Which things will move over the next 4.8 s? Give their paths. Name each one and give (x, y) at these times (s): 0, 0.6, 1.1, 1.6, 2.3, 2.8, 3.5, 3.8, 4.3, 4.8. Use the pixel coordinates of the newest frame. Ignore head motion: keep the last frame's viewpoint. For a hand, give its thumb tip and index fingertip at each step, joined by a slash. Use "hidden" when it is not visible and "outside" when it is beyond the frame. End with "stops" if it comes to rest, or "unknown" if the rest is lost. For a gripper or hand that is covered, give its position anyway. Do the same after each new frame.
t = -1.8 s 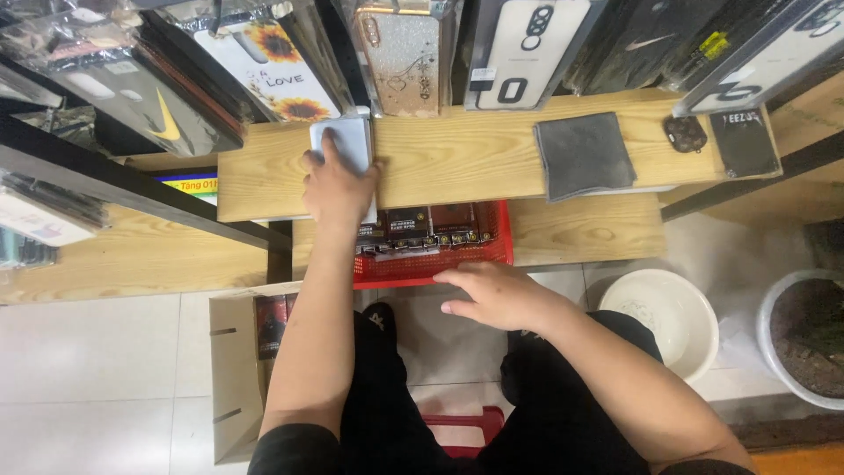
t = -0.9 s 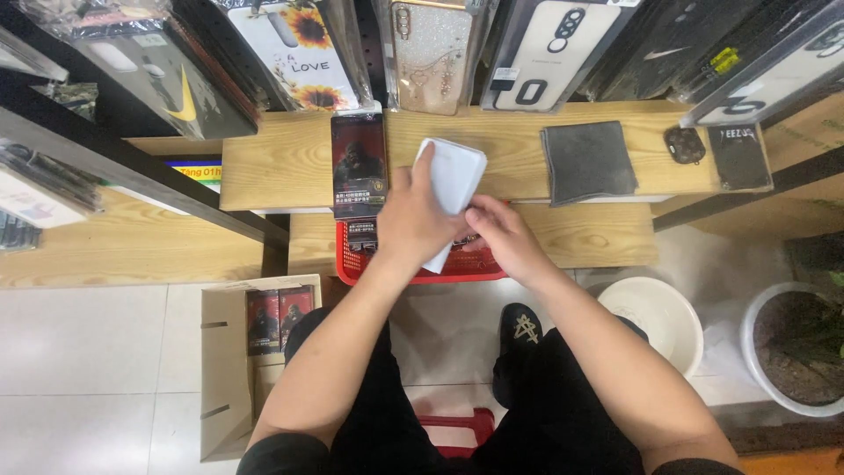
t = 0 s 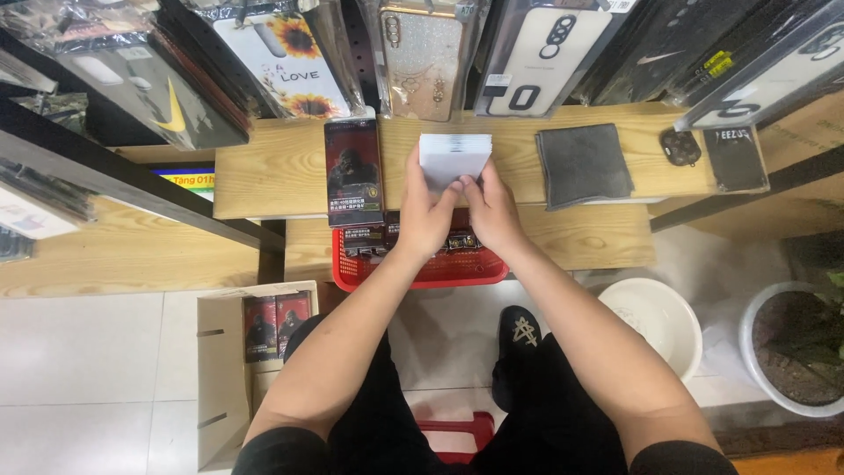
stack of white screen protector sleeves: (454, 164) (460, 164) (461, 163) (463, 161) (442, 217) (438, 259) (439, 258) (442, 253) (442, 250) (439, 247)
left hand: (459, 185)/(421, 138) (453, 179)/(444, 163) (451, 180)/(442, 162) (452, 179)/(448, 160) (441, 210)/(447, 190) (438, 260)/(446, 222) (430, 259)/(439, 216) (429, 253)/(437, 216) (421, 251)/(427, 212) (407, 237)/(426, 209)
right hand: (464, 178)/(464, 158) (534, 159)/(532, 153) (564, 166)/(564, 144) (476, 188)/(481, 157) (452, 235)/(453, 239) (448, 282)/(442, 305) (468, 272)/(451, 296) (472, 270)/(451, 291) (479, 271)/(459, 287) (479, 264)/(456, 280)

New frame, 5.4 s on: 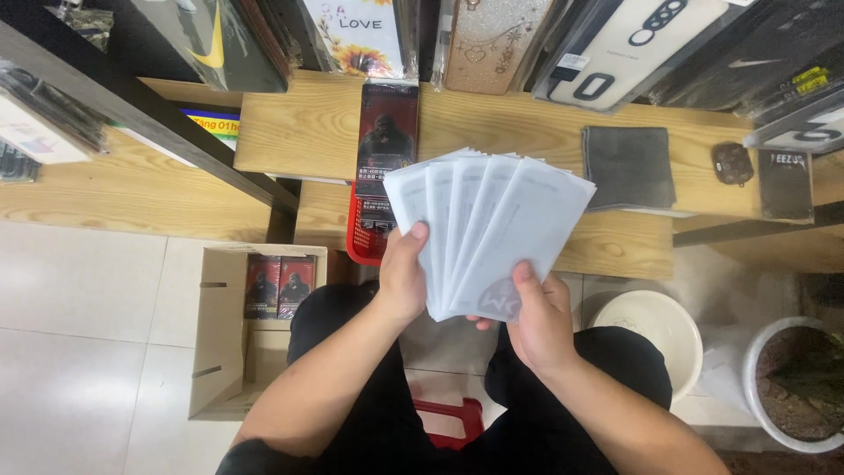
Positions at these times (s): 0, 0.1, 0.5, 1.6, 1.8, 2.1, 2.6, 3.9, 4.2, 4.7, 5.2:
stack of white screen protector sleeves: (481, 234) (482, 232) (483, 228) (488, 225) (486, 224) (486, 222) (491, 216) (463, 243) (470, 248) (512, 181) (508, 156)
left hand: (433, 217)/(454, 196) (440, 212)/(453, 191) (447, 206)/(449, 182) (429, 197)/(434, 185) (424, 202)/(436, 188) (418, 204)/(436, 189) (411, 201)/(434, 187) (469, 238)/(458, 200) (495, 246)/(476, 214) (515, 200)/(503, 164) (509, 167)/(491, 137)
right hand: (524, 259)/(492, 273) (527, 258)/(495, 272) (528, 256)/(497, 268) (537, 252)/(504, 267) (537, 252)/(503, 267) (540, 253)/(504, 264) (551, 246)/(514, 256) (494, 275)/(514, 232) (484, 276)/(500, 231) (505, 197)/(510, 176) (502, 169)/(529, 133)

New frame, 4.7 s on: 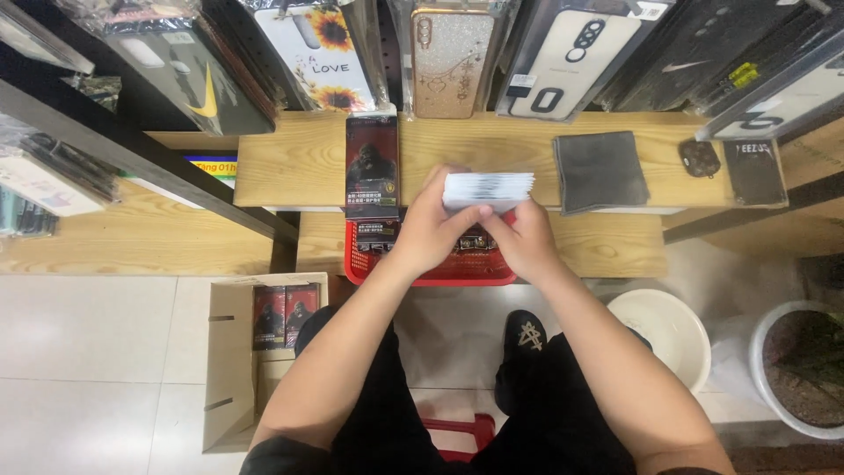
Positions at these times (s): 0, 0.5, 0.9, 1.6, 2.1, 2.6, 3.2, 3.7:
stack of white screen protector sleeves: (487, 191) (482, 169) (484, 174) (460, 180) (466, 196) (533, 186) (555, 179) (626, 170)
black and red screen protector box: (372, 165) (372, 165) (372, 165) (372, 165) (372, 165) (381, 165) (490, 225) (470, 226)
left hand: (489, 209)/(475, 176) (484, 179)/(465, 154) (481, 181)/(458, 144) (500, 201)/(437, 150) (505, 232)/(434, 152) (406, 198)/(367, 147) (505, 270)/(476, 172) (447, 237)/(456, 182)
right hand: (482, 207)/(486, 187) (478, 182)/(499, 147) (478, 185)/(496, 154) (477, 205)/(482, 193) (468, 234)/(456, 248) (495, 210)/(505, 196) (526, 191)/(533, 174) (601, 197)/(579, 161)

